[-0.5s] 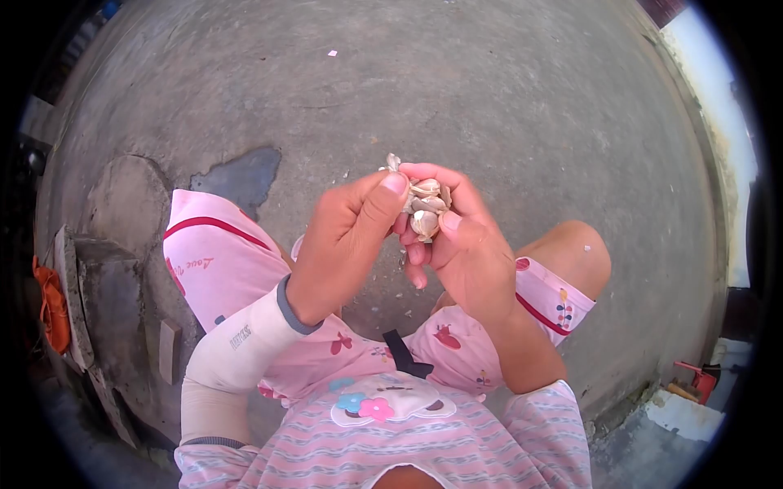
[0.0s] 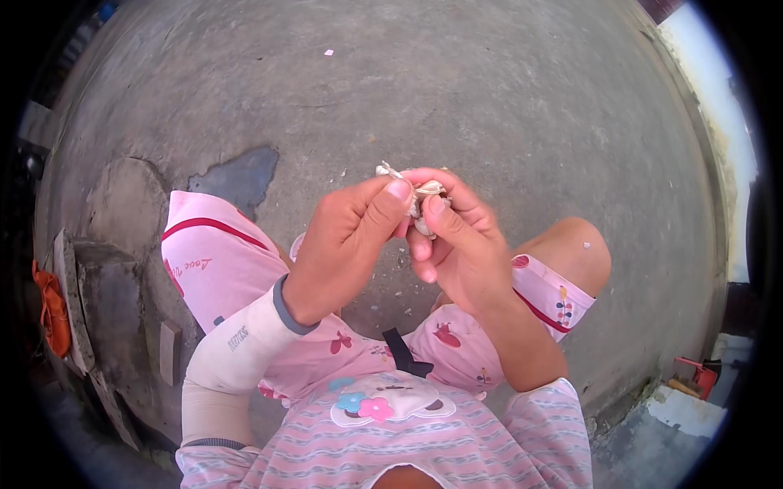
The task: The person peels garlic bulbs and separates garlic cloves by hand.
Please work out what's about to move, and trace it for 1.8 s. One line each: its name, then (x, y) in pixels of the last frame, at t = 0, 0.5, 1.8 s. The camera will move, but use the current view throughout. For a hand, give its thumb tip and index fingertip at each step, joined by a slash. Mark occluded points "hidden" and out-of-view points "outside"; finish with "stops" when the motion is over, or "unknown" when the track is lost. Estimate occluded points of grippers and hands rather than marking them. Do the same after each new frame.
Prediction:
left hand: (402, 187)/(425, 217) (395, 189)/(400, 221) (426, 214)/(419, 186)
right hand: (441, 195)/(405, 175) (469, 174)/(429, 171) (478, 168)/(390, 178)

